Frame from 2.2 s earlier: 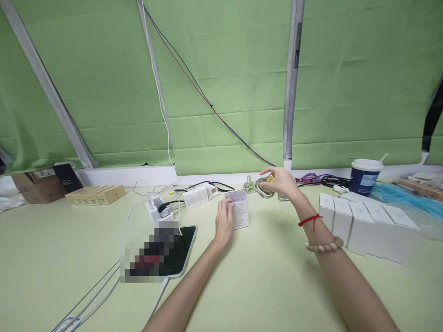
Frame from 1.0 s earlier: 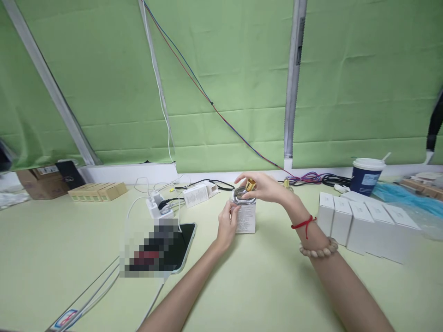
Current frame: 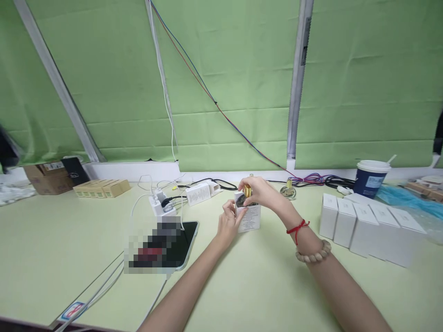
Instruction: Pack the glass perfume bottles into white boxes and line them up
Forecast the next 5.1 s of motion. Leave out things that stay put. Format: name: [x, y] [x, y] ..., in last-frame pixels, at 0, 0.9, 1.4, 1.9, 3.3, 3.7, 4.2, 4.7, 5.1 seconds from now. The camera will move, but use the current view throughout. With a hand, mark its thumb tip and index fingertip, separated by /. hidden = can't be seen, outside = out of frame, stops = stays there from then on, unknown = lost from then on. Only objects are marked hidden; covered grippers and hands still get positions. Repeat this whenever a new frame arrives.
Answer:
white printed perfume box: [249, 216] [250, 216] [250, 215] [249, 214] [229, 207] [227, 214] [233, 218] stops
left hand: [243, 210]/[234, 205] [244, 210]/[238, 205] [241, 208]/[244, 200] [241, 207]/[244, 199] unknown
right hand: [246, 203]/[240, 191] [247, 204]/[247, 207] [249, 197]/[246, 196] [251, 202]/[246, 202] [233, 217]/[225, 200] [227, 241]/[224, 215] [232, 240]/[229, 222] [237, 233]/[235, 232] [240, 229]/[237, 228]

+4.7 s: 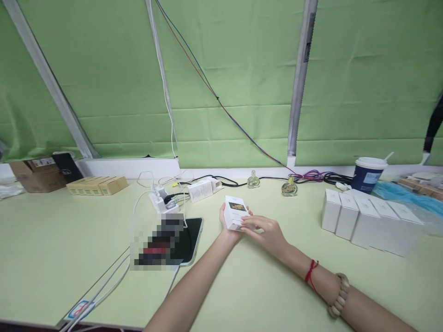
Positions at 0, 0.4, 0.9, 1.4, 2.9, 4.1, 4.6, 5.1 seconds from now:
white printed perfume box: [235, 213] [238, 214] [244, 215] [244, 216] [255, 209] [259, 218] stops
left hand: [228, 202]/[242, 203] [230, 201]/[243, 204] [240, 200]/[251, 206] [238, 199]/[249, 208] [249, 204]/[251, 201] [253, 209]/[252, 210] [253, 209]/[253, 209] [254, 210]/[254, 204]
right hand: [245, 228]/[241, 226] [247, 223]/[243, 223] [244, 233]/[242, 208] [248, 237]/[242, 210] [263, 206]/[261, 201] [270, 204]/[262, 202] [271, 206]/[262, 205] [266, 208]/[261, 207]

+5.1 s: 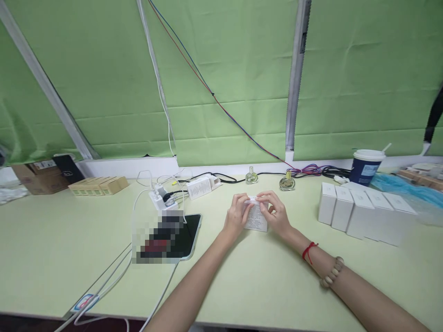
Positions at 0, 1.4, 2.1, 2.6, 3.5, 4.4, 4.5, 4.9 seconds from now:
left hand: [250, 205]/[250, 199] [253, 205]/[255, 197] [253, 205]/[253, 197] [250, 203]/[246, 194] [259, 210]/[253, 206] [258, 207]/[256, 205] stops
right hand: [261, 203]/[256, 202] [259, 202]/[256, 203] [261, 199]/[258, 200] [264, 198]/[258, 199] [263, 194]/[259, 192] [266, 200]/[257, 195] [265, 202]/[257, 197] [264, 202]/[256, 200]

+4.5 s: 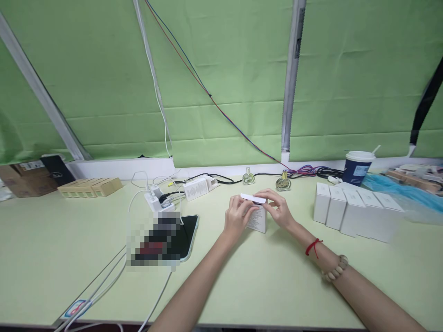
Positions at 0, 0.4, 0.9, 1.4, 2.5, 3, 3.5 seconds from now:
white printed perfume box: [255, 214] [254, 216] [254, 214] [278, 188] [307, 197] [312, 198] [312, 198]
left hand: [255, 207]/[253, 205] [253, 206]/[253, 204] [253, 207]/[249, 197] [268, 228]/[267, 214] [268, 223]/[270, 221] [265, 221]/[266, 220] [261, 223]/[264, 226]
right hand: [262, 202]/[254, 197] [261, 203]/[253, 200] [257, 211]/[252, 200] [276, 197]/[266, 191] [293, 201]/[288, 194] [284, 224]/[276, 223] [281, 230]/[286, 236]

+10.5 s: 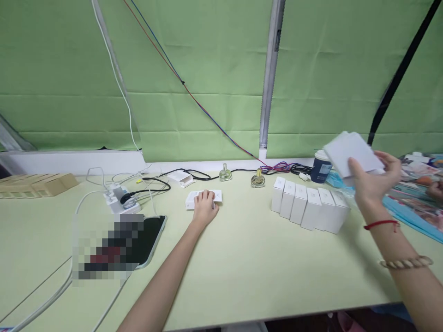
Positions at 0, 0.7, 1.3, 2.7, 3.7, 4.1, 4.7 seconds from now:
white printed perfume box: [204, 199] [189, 200] stops
white cardboard insert: [353, 155] [246, 193] [233, 200] [248, 220] [249, 224] [251, 224] [251, 227]
white cardboard insert: [346, 158] [236, 189] [229, 194] [232, 188] stops
left hand: [215, 205]/[215, 200] [211, 204]/[202, 193] [231, 199]/[232, 199] [239, 203]/[242, 199] [236, 202]/[242, 201] [240, 205]/[243, 201] [245, 209]/[245, 203]
right hand: [347, 161]/[374, 153] [251, 202]/[242, 202] [235, 228]/[228, 217] [252, 203]/[251, 200] [247, 210]/[248, 202] [252, 205]/[251, 202] [252, 206]/[254, 202]

